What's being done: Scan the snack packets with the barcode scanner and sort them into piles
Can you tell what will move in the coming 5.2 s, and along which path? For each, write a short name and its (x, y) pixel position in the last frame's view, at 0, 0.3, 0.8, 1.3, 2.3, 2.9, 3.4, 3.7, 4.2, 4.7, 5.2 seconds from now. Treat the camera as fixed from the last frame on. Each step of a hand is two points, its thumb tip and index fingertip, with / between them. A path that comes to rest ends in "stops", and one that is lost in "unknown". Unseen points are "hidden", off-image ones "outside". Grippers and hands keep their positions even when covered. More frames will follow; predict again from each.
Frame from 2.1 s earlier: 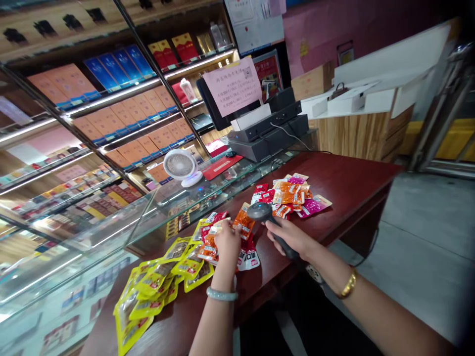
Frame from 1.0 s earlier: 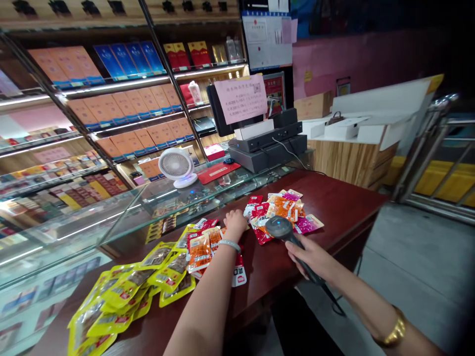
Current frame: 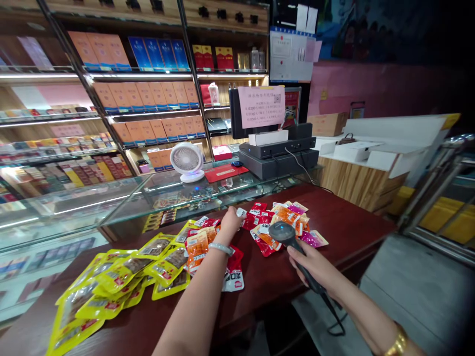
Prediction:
handheld barcode scanner: (296, 250) (274, 239) (269, 228) (289, 231) (271, 237) (303, 253) (287, 256) (266, 264) (290, 270) (305, 266) (285, 246)
red and white snack packet: (249, 219) (239, 222) (230, 227) (221, 227) hidden hidden hidden hidden hidden hidden hidden
red and white snack packet: (259, 207) (259, 207) (259, 207) (259, 207) (231, 228) (223, 227) hidden hidden hidden hidden hidden
red and white snack packet: hidden hidden hidden hidden hidden (258, 229) (234, 231) (224, 234) hidden hidden hidden
red and white snack packet: hidden hidden hidden hidden hidden hidden hidden (265, 227) (265, 227) (264, 228) (245, 241)
left hand: (244, 216)/(237, 213) (233, 217)/(228, 214) (223, 221)/(216, 214) (257, 210)/(248, 211) (222, 231)/(217, 223) (258, 237)/(252, 236) (225, 221)/(221, 222) (213, 224)/(210, 225) (244, 227)/(238, 227) (265, 231)/(253, 223) (241, 239)/(233, 231)
right hand: (286, 246)/(289, 252) (267, 233)/(269, 239) (263, 224)/(265, 231) (283, 224)/(284, 233) (266, 227)/(269, 239) (297, 243)/(294, 250) (281, 246)/(280, 254) (260, 253)/(258, 260) (285, 260)/(282, 267) (301, 258)/(298, 265) (280, 234)/(282, 247)

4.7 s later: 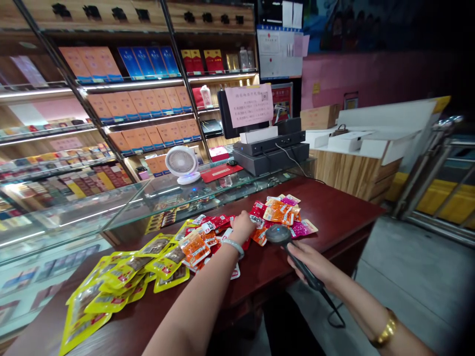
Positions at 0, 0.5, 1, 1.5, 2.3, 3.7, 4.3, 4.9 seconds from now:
handheld barcode scanner: (292, 251) (271, 234) (283, 238) (292, 246) (274, 246) (267, 248) (293, 245) (280, 241)
red and white snack packet: (255, 221) (235, 232) hidden hidden hidden hidden hidden hidden
orange snack packet: (260, 235) (260, 235) (260, 235) (256, 230) (225, 235) hidden hidden hidden
red and white snack packet: hidden hidden (254, 217) (254, 217) (254, 217) (221, 221) (219, 221) hidden
orange snack packet: hidden hidden hidden hidden hidden hidden (268, 210) (252, 216)
left hand: (258, 224)/(247, 218) (235, 233)/(227, 226) (241, 234)/(239, 224) (250, 223)/(247, 221) (215, 229)/(215, 228) (217, 228)/(217, 218) (265, 211)/(259, 215) (247, 215)/(248, 218)
right hand: (287, 244)/(287, 251) (266, 222)/(269, 235) (279, 228)/(280, 238) (286, 236)/(285, 243) (270, 239)/(270, 247) (261, 241)/(263, 250) (289, 238)/(287, 247) (275, 234)/(275, 243)

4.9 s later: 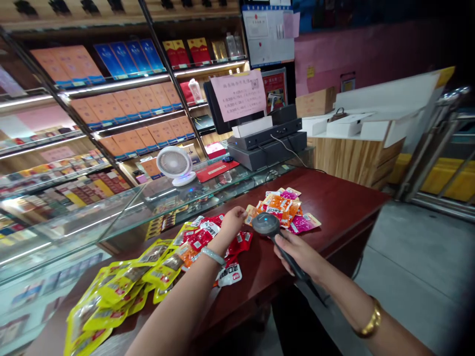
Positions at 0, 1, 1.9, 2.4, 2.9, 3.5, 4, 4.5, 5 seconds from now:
handheld barcode scanner: (280, 241) (285, 249) (287, 242) (233, 258) (250, 265) (299, 261) (290, 260) (249, 271) (252, 269)
orange snack packet: hidden (267, 206) (259, 204) (208, 232) (194, 243) (194, 243) (194, 243) hidden hidden
red and white snack packet: hidden (270, 223) (270, 223) (270, 223) (270, 223) (270, 223) (256, 213) (212, 228) hidden
left hand: (245, 214)/(246, 216) (239, 216)/(236, 210) (249, 201)/(248, 201) (207, 227)/(210, 228) (182, 236)/(176, 233) (275, 220)/(261, 220) (257, 216)/(249, 214) (218, 228)/(210, 223) (184, 240)/(173, 235)
right hand: (274, 235)/(275, 243) (281, 241)/(281, 249) (282, 233)/(282, 242) (227, 249)/(232, 258) (244, 257)/(248, 265) (295, 254)/(294, 263) (286, 253)/(285, 262) (243, 266)/(247, 274) (247, 264)/(250, 271)

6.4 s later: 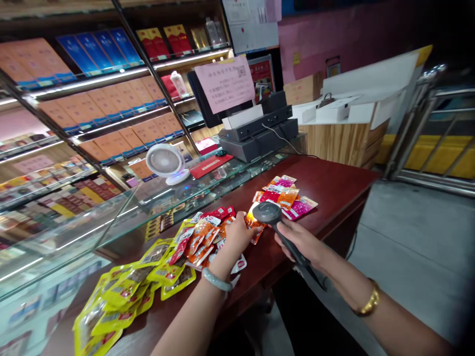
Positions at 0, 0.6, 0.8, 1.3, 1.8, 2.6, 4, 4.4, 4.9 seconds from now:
handheld barcode scanner: (281, 230) (261, 244) (272, 241) (307, 236) (283, 240) (251, 247) (308, 222) (285, 236) (301, 242)
orange snack packet: (255, 222) (188, 236) hidden hidden hidden hidden hidden hidden hidden
red and white snack packet: (267, 211) (267, 211) (267, 211) (267, 211) (250, 207) (192, 233) hidden hidden hidden
orange snack packet: hidden (286, 197) (286, 197) (286, 197) (286, 197) (286, 197) (271, 205) (233, 218) (232, 223)
left hand: (259, 228)/(246, 217) (186, 245)/(177, 240) (205, 229)/(195, 220) (270, 216)/(258, 209) (246, 208)/(247, 209) (185, 237)/(179, 234) (275, 218)/(263, 207) (233, 226)/(226, 212) (254, 217)/(250, 210)
right hand: (276, 221)/(273, 229) (256, 238)/(259, 246) (268, 235)/(268, 242) (304, 229)/(300, 237) (279, 234)/(281, 244) (246, 243)/(250, 252) (305, 212)/(299, 221) (280, 228)/(279, 237) (299, 233)/(294, 240)

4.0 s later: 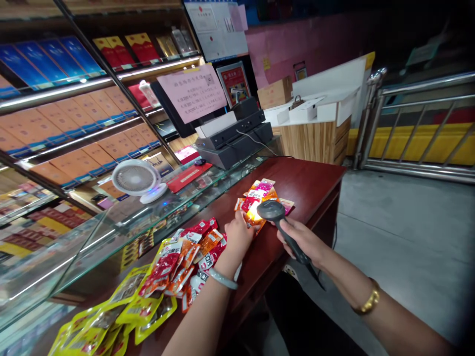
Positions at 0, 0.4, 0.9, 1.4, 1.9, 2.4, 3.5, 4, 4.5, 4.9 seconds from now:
handheld barcode scanner: (284, 228) (264, 247) (280, 250) (312, 239) (287, 242) (249, 253) (271, 238) (259, 240) (250, 247) (276, 246)
orange snack packet: (252, 213) (214, 233) (213, 238) (213, 242) (213, 242) hidden hidden hidden hidden hidden
magenta snack packet: (286, 206) (286, 206) (286, 206) (286, 206) (256, 228) (216, 240) (244, 246) stops
orange snack packet: hidden (240, 205) (240, 205) (240, 205) (240, 205) (240, 205) (233, 212) (221, 217) (209, 242) (208, 241)
left hand: (257, 225)/(245, 216) (214, 241)/(206, 227) (235, 229)/(231, 221) (277, 218)/(267, 211) (257, 238)/(245, 228) (210, 248)/(205, 235) (234, 215)/(228, 208) (215, 224)/(213, 217) (203, 244)/(199, 235) (229, 228)/(224, 223)
right hand: (279, 219)/(277, 228) (258, 239)/(259, 248) (276, 242)/(274, 249) (309, 232)/(304, 240) (283, 234)/(285, 245) (242, 245)/(245, 253) (266, 232)/(268, 240) (253, 232)/(255, 241) (244, 236)/(246, 247) (271, 236)/(271, 246)

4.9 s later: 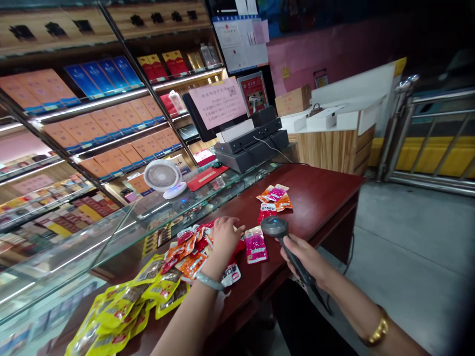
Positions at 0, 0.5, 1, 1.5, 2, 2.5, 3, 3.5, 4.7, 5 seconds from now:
handheld barcode scanner: (287, 246) (304, 241) (283, 244) (290, 233) (290, 232) (290, 227) (281, 237) (295, 230) (271, 245) (290, 244)
red and white snack packet: (266, 213) (266, 211) (253, 216) (238, 231) hidden hidden hidden hidden hidden hidden
orange snack packet: (265, 195) (265, 195) (265, 195) (265, 195) (264, 193) (257, 212) (239, 224) (231, 221) hidden hidden
magenta snack packet: (277, 193) (277, 193) (277, 193) (277, 193) (277, 193) (277, 193) (277, 193) (277, 193) (234, 234) (249, 226)
left hand: (242, 226)/(238, 221) (258, 211)/(256, 215) (242, 217)/(243, 217) (242, 209)/(237, 209) (265, 197)/(256, 196) (252, 218)/(246, 215) (232, 228)/(230, 221) (271, 198)/(263, 196) (229, 244)/(224, 231) (251, 223)/(246, 216)
right hand: (282, 236)/(283, 246) (301, 233)/(299, 242) (280, 235)/(279, 245) (286, 226)/(286, 236) (287, 225)/(285, 234) (287, 220)/(288, 232) (277, 229)/(278, 239) (291, 224)/(291, 234) (268, 237)/(269, 248) (286, 238)/(286, 249)

